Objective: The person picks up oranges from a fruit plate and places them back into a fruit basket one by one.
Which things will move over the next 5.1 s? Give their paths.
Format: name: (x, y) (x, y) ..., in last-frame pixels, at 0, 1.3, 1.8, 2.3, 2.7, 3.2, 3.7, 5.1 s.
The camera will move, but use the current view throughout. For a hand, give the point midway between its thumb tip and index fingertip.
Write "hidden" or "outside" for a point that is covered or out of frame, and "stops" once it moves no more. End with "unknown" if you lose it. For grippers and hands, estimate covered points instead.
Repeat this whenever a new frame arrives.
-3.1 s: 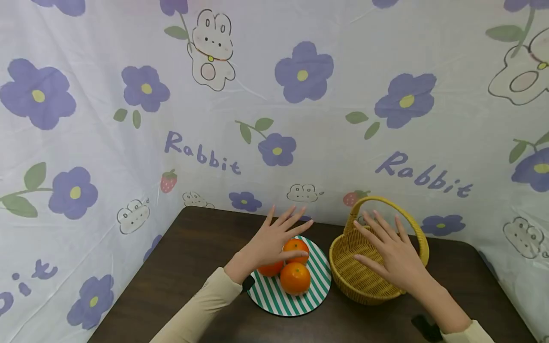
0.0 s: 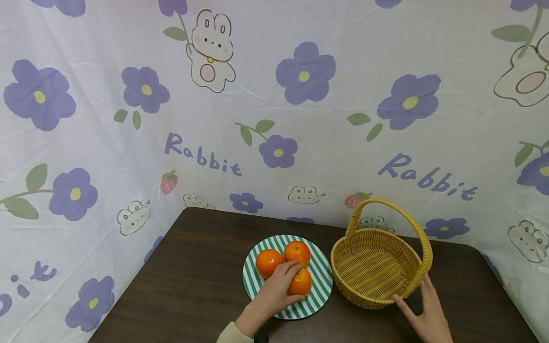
orange: (298, 281) (309, 280) (320, 273) (328, 269) (333, 264) (337, 264) (339, 261) (350, 254)
left hand: (306, 272) (316, 269) (327, 262) (335, 258) (338, 254) (343, 255) (344, 251) (354, 246)

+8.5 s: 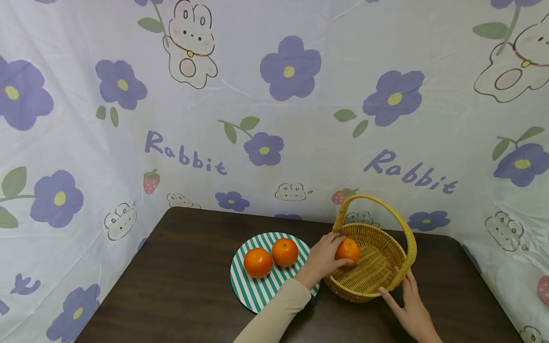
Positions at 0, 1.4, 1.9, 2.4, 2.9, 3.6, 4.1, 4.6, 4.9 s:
left hand: (346, 241) (333, 239) (326, 242) (318, 245) (311, 245) (298, 243) (286, 243) (276, 247) (271, 249)

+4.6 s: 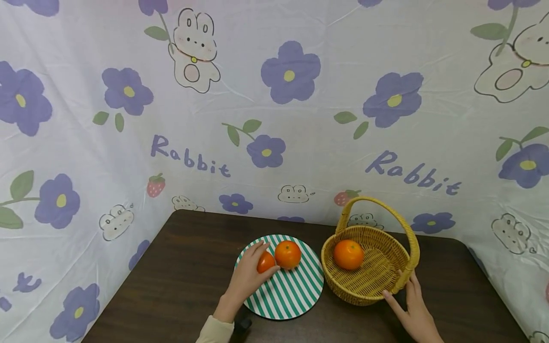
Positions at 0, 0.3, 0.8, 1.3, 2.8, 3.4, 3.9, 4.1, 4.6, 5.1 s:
glossy reddish orange: (262, 264) (262, 264) (262, 264) (264, 266) (279, 263) (290, 261) (304, 259) (310, 261) (322, 261) (335, 263)
left hand: (279, 248) (274, 250) (272, 250) (273, 252) (288, 250) (298, 250) (311, 249) (316, 250) (328, 251) (339, 253)

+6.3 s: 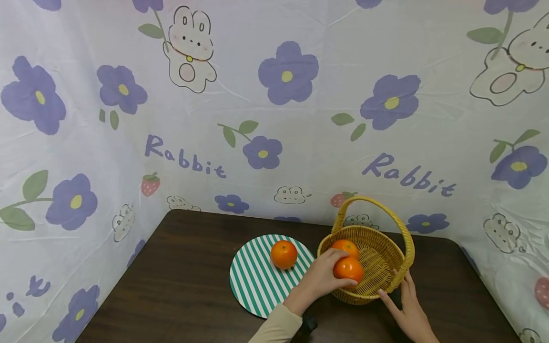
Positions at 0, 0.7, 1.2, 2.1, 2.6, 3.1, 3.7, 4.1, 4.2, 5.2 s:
glossy reddish orange: (347, 271) (358, 272) (364, 273) (373, 272) stops
left hand: (351, 259) (360, 261) (366, 262) (375, 263) (375, 262) (372, 260) (368, 263) (363, 265) (363, 266) (350, 268)

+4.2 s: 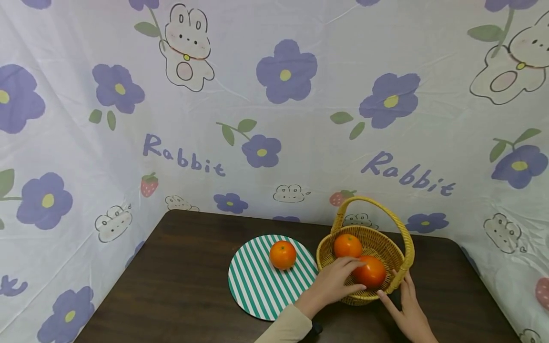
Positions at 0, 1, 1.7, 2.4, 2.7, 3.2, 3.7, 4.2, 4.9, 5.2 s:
left hand: (362, 265) (350, 268) (341, 268) (330, 268) (323, 270) (315, 272) (306, 271) (298, 270) (290, 263) (289, 260)

